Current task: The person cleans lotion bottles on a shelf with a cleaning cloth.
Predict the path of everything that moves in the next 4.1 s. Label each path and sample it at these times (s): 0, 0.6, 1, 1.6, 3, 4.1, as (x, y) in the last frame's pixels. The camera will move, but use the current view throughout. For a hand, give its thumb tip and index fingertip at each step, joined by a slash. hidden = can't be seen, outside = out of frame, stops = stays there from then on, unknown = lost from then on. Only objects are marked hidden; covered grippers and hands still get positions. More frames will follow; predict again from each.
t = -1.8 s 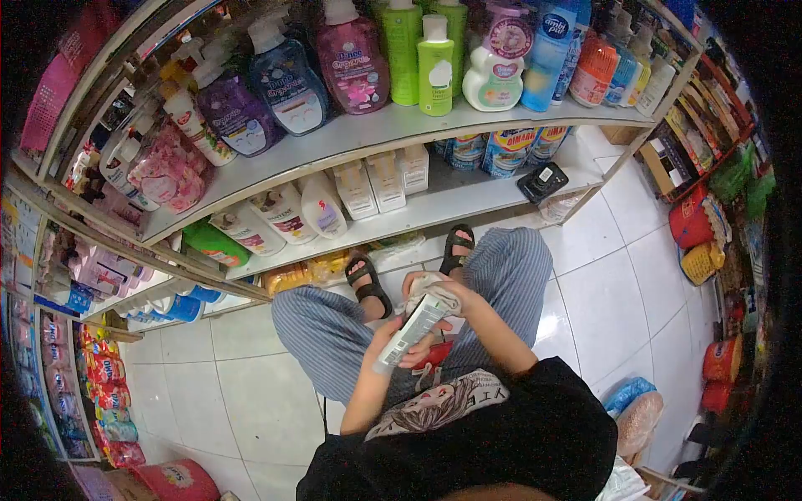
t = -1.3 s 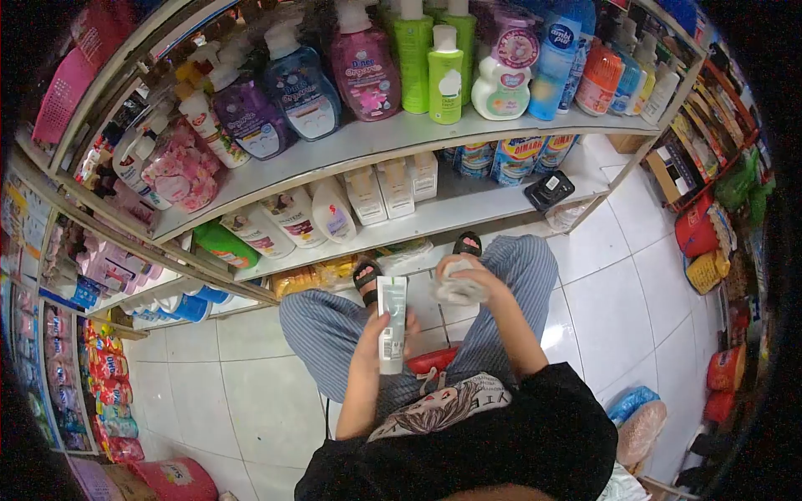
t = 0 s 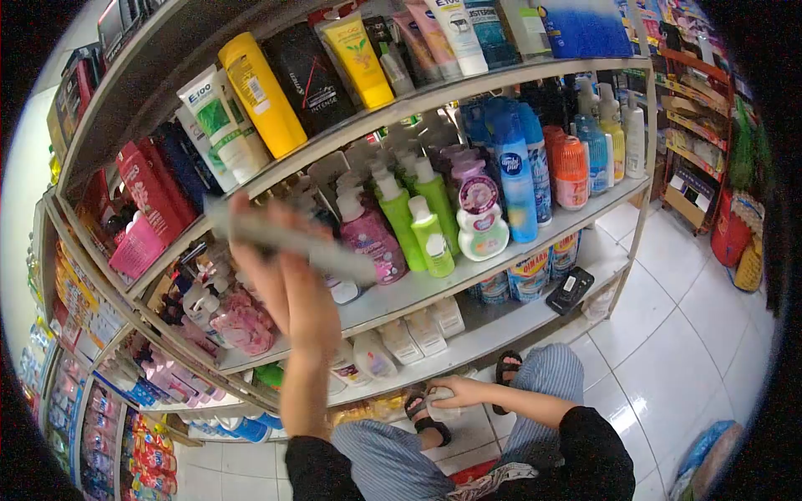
grey cleaning cloth: (441, 403) (461, 388) (463, 384) (463, 381) (462, 388) (460, 389)
black and pale grey tube: (294, 242) (402, 39) (411, 46) (399, 51) (399, 59) (399, 59)
left hand: (293, 251)/(244, 198) outside (416, 3)/outside (387, 5)/(364, 11) (379, 9)/(363, 17) (379, 15)/(364, 15)
right hand: (434, 405)/(427, 391) (453, 391)/(453, 378) stops

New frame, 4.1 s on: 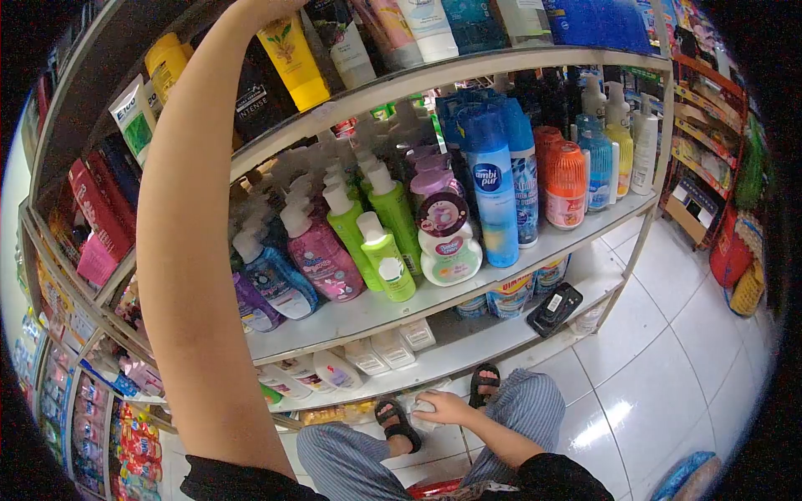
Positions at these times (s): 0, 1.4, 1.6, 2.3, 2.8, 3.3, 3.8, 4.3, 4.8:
grey cleaning cloth: (421, 413) (421, 413) (425, 404) (389, 457) (466, 470) (437, 460) (421, 471) (402, 452) (400, 466)
white E100 tube with cow picture: (427, 24) hidden (188, 203) (332, 408) (435, 463) (441, 430) (400, 438) (381, 432) (399, 448)
left hand: outside outside (244, 216)/(133, 175) (319, 447)/(317, 393) (539, 468)/(560, 394) (458, 488)/(463, 442) (390, 478)/(390, 421) (388, 466)/(367, 409) (384, 452)/(397, 427)
right hand: (416, 414)/(419, 400) (415, 414)/(418, 400) (418, 412)/(421, 398) (382, 460)/(383, 440) (459, 468)/(480, 454) (425, 471)/(447, 447) (415, 471)/(427, 453) (396, 459)/(412, 439) (384, 470)/(400, 452)

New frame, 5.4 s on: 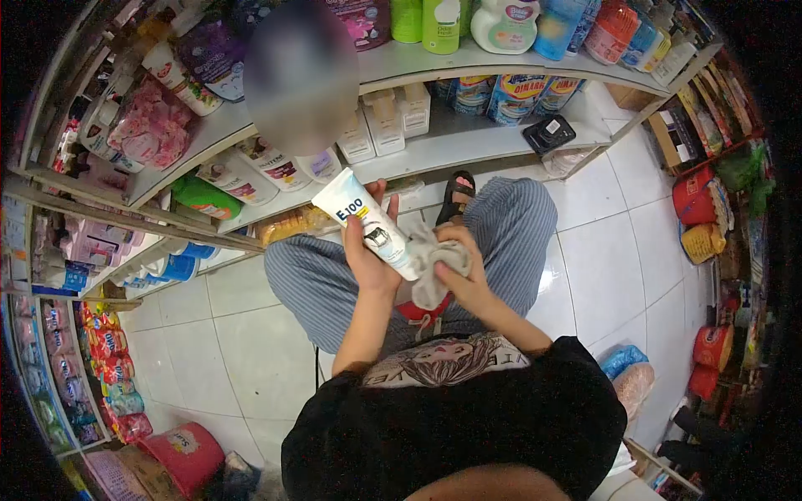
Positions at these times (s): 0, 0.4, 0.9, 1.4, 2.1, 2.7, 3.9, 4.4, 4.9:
grey cleaning cloth: (435, 263) (452, 246) (473, 192) (439, 180) (458, 173) stops
white E100 tube with cow picture: (370, 225) (404, 253) (434, 244) (368, 42) hidden hidden hidden hidden hidden
left hand: (341, 216)/(358, 185) (410, 258)/(394, 214) (424, 226)/(432, 206) (555, 67)/outside unknown
right hand: (423, 279)/(425, 251) (437, 252)/(421, 232) (465, 188)/(469, 166) (447, 168)/(438, 161) (472, 164)/(451, 156) (472, 164)/(453, 159) (470, 164)/(452, 159) stops

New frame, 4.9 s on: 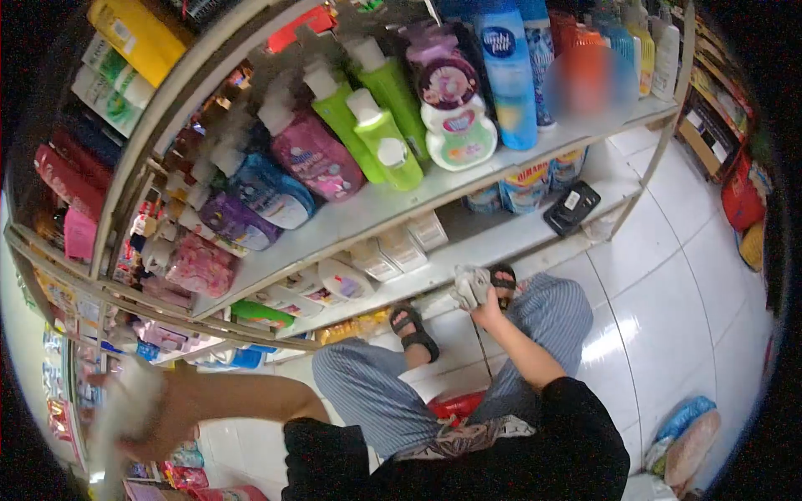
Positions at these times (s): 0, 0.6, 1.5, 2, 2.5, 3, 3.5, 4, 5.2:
grey cleaning cloth: (471, 287) (441, 362) (415, 401) (373, 382) (385, 374) (460, 321) (396, 373) (395, 367) (402, 384)
white and green E100 tube: (123, 420) (423, 358) (404, 383) (378, 373) (384, 371) (453, 339) (397, 344) (392, 347) (376, 357)
left hand: (117, 419)/(94, 416) (405, 350)/(416, 341) (390, 392)/(406, 379) (361, 378)/(380, 368) (374, 369)/(379, 355) (445, 328)/(453, 319) (386, 345)/(395, 338) (374, 351)/(387, 338) (356, 350)/(376, 340)
right hand: (480, 276)/(466, 272) (432, 360)/(444, 341) (405, 401)/(415, 382) (370, 382)/(371, 362) (381, 379)/(385, 355) (454, 333)/(464, 309) (399, 377)/(401, 351) (389, 375)/(401, 348) (394, 386)/(398, 363)

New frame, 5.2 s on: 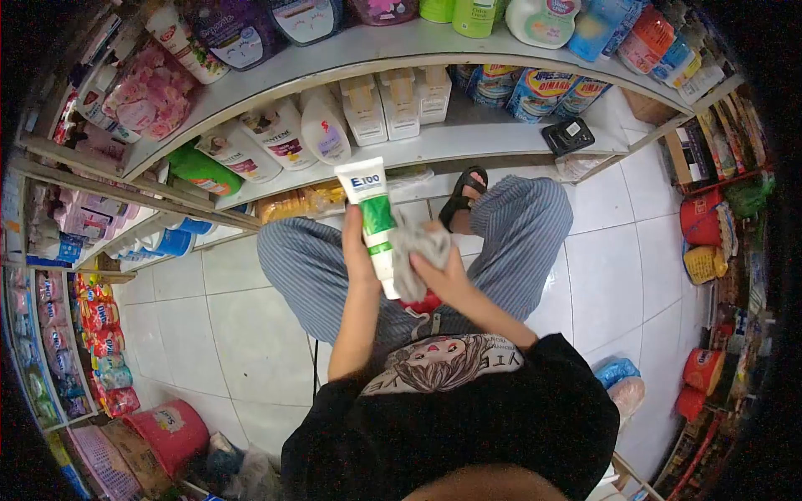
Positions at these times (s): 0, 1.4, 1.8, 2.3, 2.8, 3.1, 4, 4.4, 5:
grey cleaning cloth: (420, 257) (452, 194) (418, 252) (446, 246) (431, 257) (421, 264) (416, 238) (406, 242) (407, 239)
white and green E100 tube: (373, 223) (421, 246) (348, 220) (388, 275) (463, 292) (386, 220) hidden hidden hidden
left hand: (353, 210)/(377, 200) (416, 242)/(409, 212) (324, 223)/(331, 197) (383, 300)/(372, 252) (444, 275)/(470, 249) (374, 223)/(404, 185) unknown
right hand: (409, 258)/(417, 228) (445, 186)/(463, 169) (406, 252)/(413, 231) (449, 239)/(432, 228) (420, 283)/(395, 276) (414, 234)/(382, 250) (402, 231)/(397, 229) (393, 234)/(390, 232) (395, 232)/(392, 233)

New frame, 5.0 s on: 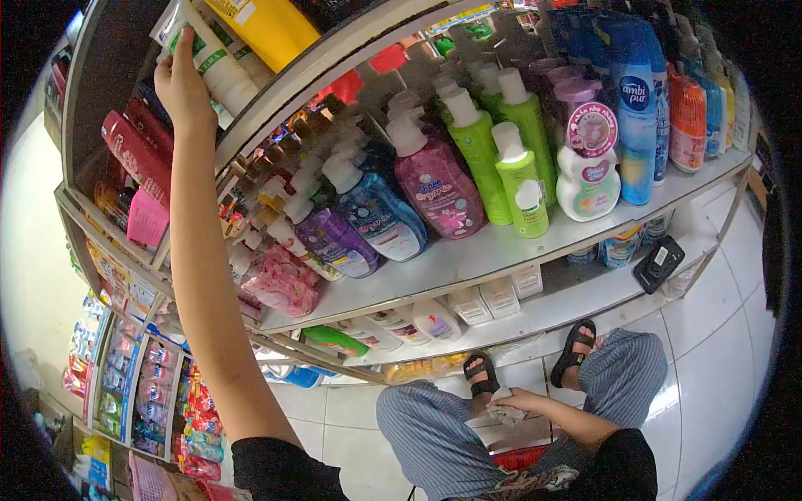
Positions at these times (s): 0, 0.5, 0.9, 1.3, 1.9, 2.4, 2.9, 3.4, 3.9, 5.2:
white and green E100 tube: (207, 55) (206, 54) (206, 56) (206, 55) (206, 53) (208, 53) (212, 56) (217, 62) (224, 69) (225, 72)
left hand: (187, 33)/(193, 40) (185, 35)/(189, 45) (182, 36)/(184, 50) (180, 36)/(182, 49) (181, 36)/(184, 47) (181, 38)/(185, 46) (174, 44)/(189, 46) (178, 44)/(194, 44) (190, 36)/(165, 40) (190, 39)/(172, 39)

